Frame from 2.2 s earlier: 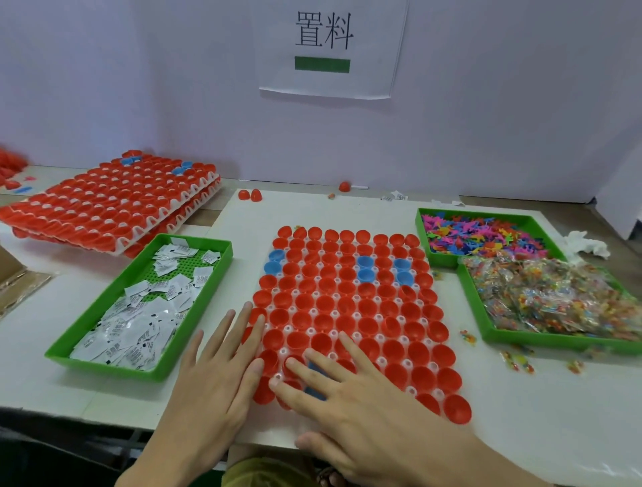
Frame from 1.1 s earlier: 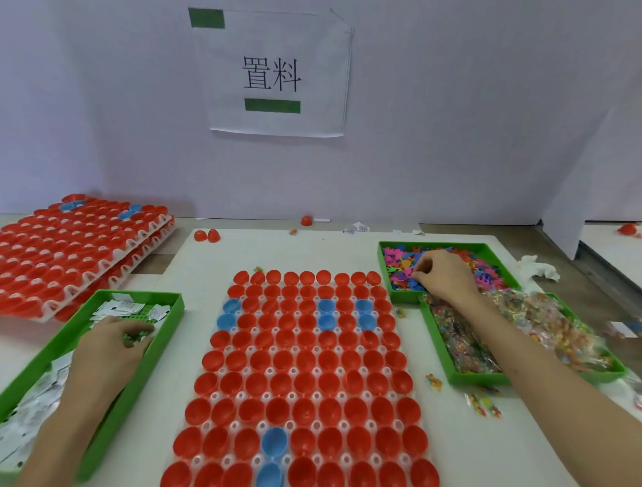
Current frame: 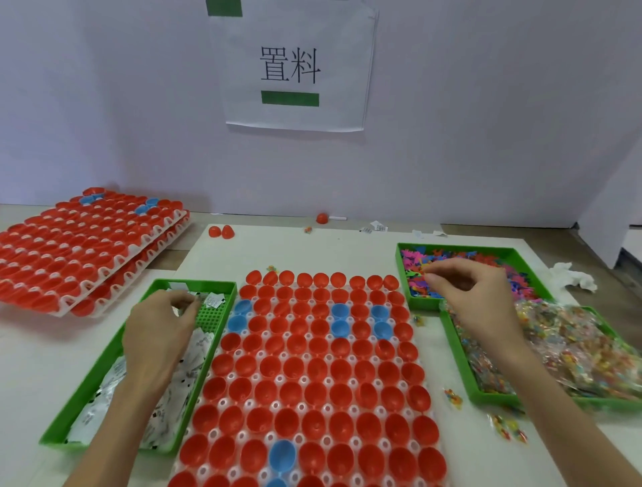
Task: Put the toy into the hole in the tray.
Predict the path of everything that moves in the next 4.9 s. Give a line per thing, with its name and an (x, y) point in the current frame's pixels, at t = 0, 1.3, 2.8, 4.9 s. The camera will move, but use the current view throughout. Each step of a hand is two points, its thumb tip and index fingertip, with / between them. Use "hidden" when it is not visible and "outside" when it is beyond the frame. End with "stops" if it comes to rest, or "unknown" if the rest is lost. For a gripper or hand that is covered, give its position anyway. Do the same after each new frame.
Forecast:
small red toy: (421, 271) (396, 374) (402, 401) (393, 281)
white paper strip: (187, 303) (393, 370) (400, 390) (393, 277)
clear candy packet: hidden (504, 332) (403, 393) (395, 280)
left hand: (200, 294)/(198, 298) (396, 391)/(407, 367) (392, 418)/(398, 389) (318, 382)/(338, 383)
right hand: (428, 277)/(424, 268) (491, 335)/(494, 321) (410, 399)/(397, 382) (387, 267)/(390, 267)

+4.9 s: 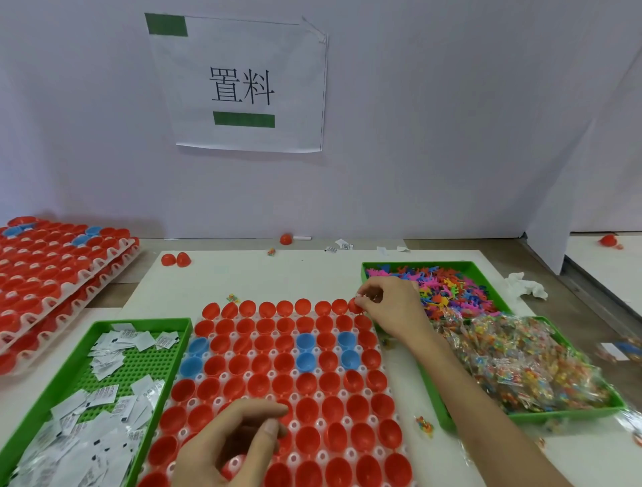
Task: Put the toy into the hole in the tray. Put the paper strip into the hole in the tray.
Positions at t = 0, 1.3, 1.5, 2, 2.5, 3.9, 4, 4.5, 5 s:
pile of white paper strips: (85, 442) (85, 442) (85, 442) (85, 442) (85, 442) (85, 442) (85, 442) (100, 433) (116, 390)
small red toy: (358, 304) (372, 292) (364, 295) (361, 304) (356, 313) hidden hidden hidden hidden
left hand: (280, 433)/(301, 435) (356, 309)/(361, 267) (356, 310)/(356, 256) (348, 295)/(357, 253) (345, 308)/(359, 273) (139, 361)/(145, 344) (108, 406)/(105, 412) (136, 446)/(113, 427) (143, 345)/(138, 347)
right hand: (352, 291)/(355, 290) (368, 285)/(367, 285) (361, 289)/(361, 290) (361, 303)/(361, 303) (357, 310)/(356, 309) (412, 301)/(417, 300) (416, 300)/(420, 299) (414, 302)/(417, 302) (421, 294)/(424, 295)

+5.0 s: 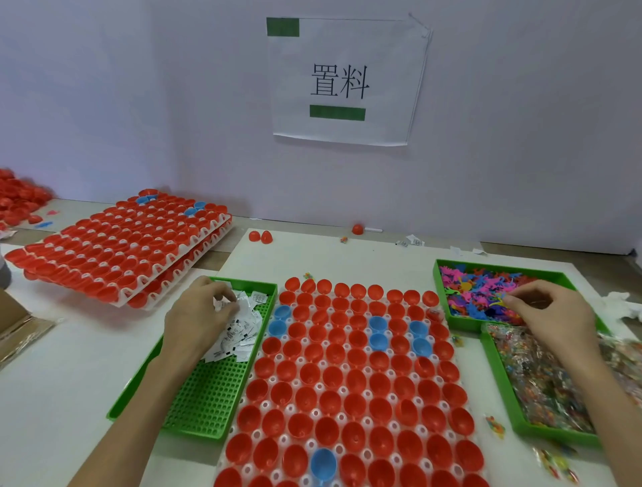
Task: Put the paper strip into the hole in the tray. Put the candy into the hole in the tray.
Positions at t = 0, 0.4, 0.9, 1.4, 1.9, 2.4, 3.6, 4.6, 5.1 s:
light blue toy: hidden hidden (520, 296) (525, 328) (449, 336) (410, 359) (372, 377) (409, 393) (410, 390)
white paper strip: hidden (226, 290) (222, 292) (230, 297) (359, 312) (415, 362) (391, 372) (419, 400) (429, 399)
clear candy packet: hidden hidden hidden hidden hidden hidden (558, 375) (413, 414) (405, 407)
left hand: (240, 302)/(238, 302) (224, 286)/(224, 286) (218, 295)/(224, 281) (235, 294)/(231, 296) (376, 325)/(374, 311) (417, 344)/(447, 334) (406, 383)/(428, 394) (426, 381)/(465, 396) unknown
right hand: (503, 296)/(507, 298) (514, 289)/(516, 288) (523, 292)/(526, 291) (532, 328)/(540, 319) (484, 344)/(468, 319) (425, 348)/(425, 339) (560, 364)/(561, 370) (435, 404)/(426, 386) (422, 407)/(403, 368)

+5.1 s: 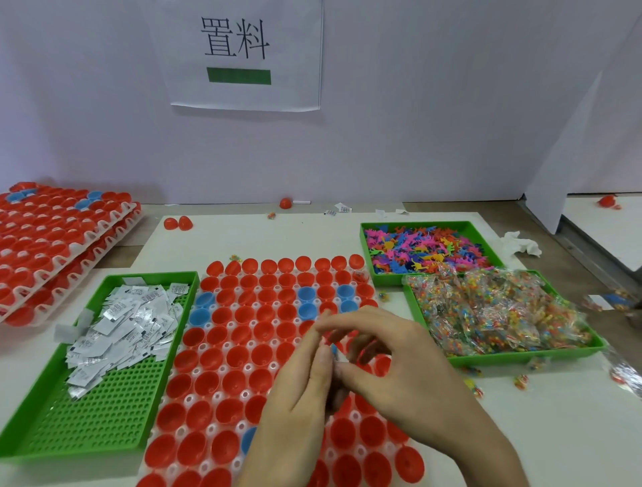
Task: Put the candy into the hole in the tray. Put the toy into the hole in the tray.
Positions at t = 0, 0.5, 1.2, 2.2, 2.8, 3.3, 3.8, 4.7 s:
light blue toy: (334, 351) (329, 357) (300, 354) hidden hidden (343, 273) stops
white paper strip: (340, 356) (315, 361) (278, 357) hidden hidden hidden hidden hidden
clear candy packet: (330, 368) (322, 363) (294, 359) hidden hidden (343, 277) stops
right hand: (335, 366)/(313, 332) (325, 361)/(321, 346) (288, 354)/(282, 344) (339, 268)/(330, 262) (333, 269)/(328, 267) (369, 232)/(365, 231) (408, 251)/(406, 250) (434, 247)/(428, 237)

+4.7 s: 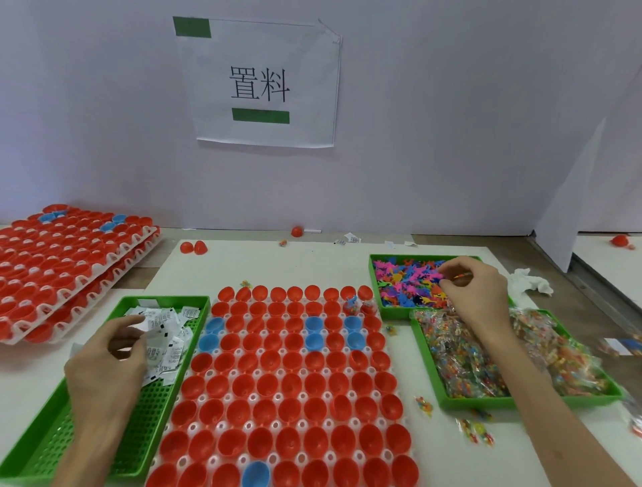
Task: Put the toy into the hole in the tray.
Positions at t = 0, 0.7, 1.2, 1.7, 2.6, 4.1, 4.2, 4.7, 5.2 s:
dark blue toy: (438, 276) (446, 279) (393, 297) (377, 317) (372, 341) (378, 343) (377, 342) (356, 340) (322, 342)
white paper strip: (140, 329) (146, 323) (239, 319) (364, 327) hidden (361, 341) (358, 340) (341, 348) (316, 342)
left hand: (142, 338)/(140, 315) (143, 321)/(141, 328) (241, 321)/(239, 314) (362, 322)/(378, 310) (362, 344)/(376, 347) (366, 350)/(362, 343) (363, 348)/(358, 341) (340, 336)/(343, 331) (315, 350)/(318, 335)
right hand: (442, 282)/(436, 272) (450, 287)/(453, 277) (394, 307)/(398, 296) (374, 324)/(375, 315) (365, 337)/(364, 325) (361, 341)/(369, 335) (359, 343)/(364, 336) (346, 340)/(345, 330) (323, 345)/(322, 335)

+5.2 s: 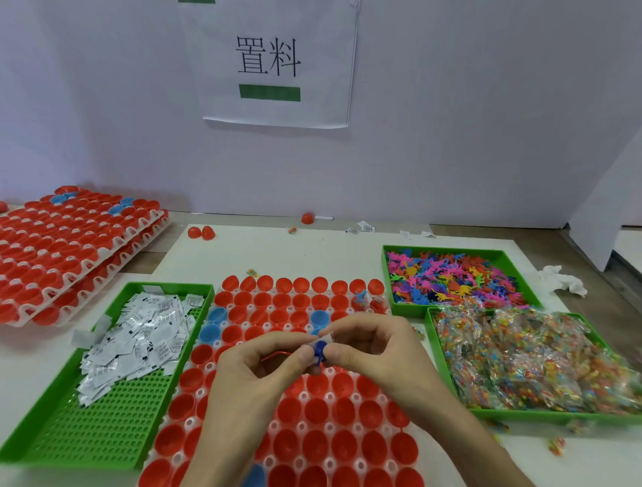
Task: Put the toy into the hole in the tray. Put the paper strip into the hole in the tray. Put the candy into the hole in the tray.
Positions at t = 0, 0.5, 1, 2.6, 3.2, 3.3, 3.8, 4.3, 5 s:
dark blue toy: (320, 350) (331, 288) hidden (336, 311) stops
orange-red toy: hidden hidden hidden (354, 331) (355, 410) (354, 421) (352, 435) (355, 435) (330, 418)
white paper strip: hidden hidden (141, 357) (307, 349) (348, 393) (348, 407) (357, 442) (359, 443) (324, 433)
clear candy packet: hidden hidden hidden hidden hidden hidden (486, 367) (401, 402) (330, 410)
left hand: (314, 354)/(319, 338) (155, 353)/(163, 334) (147, 370)/(145, 355) (288, 367)/(304, 341) (350, 414)/(356, 375) (354, 422)/(360, 397) (345, 448)/(357, 431) (346, 447)/(356, 425) (329, 424)/(319, 410)
right hand: (325, 348)/(324, 336) (332, 285)/(332, 286) (328, 296)/(327, 289) (379, 348)/(362, 331) (362, 388)/(359, 396) (361, 401)/(359, 402) (481, 364)/(489, 366) (398, 406)/(402, 387) (325, 449)/(338, 424)

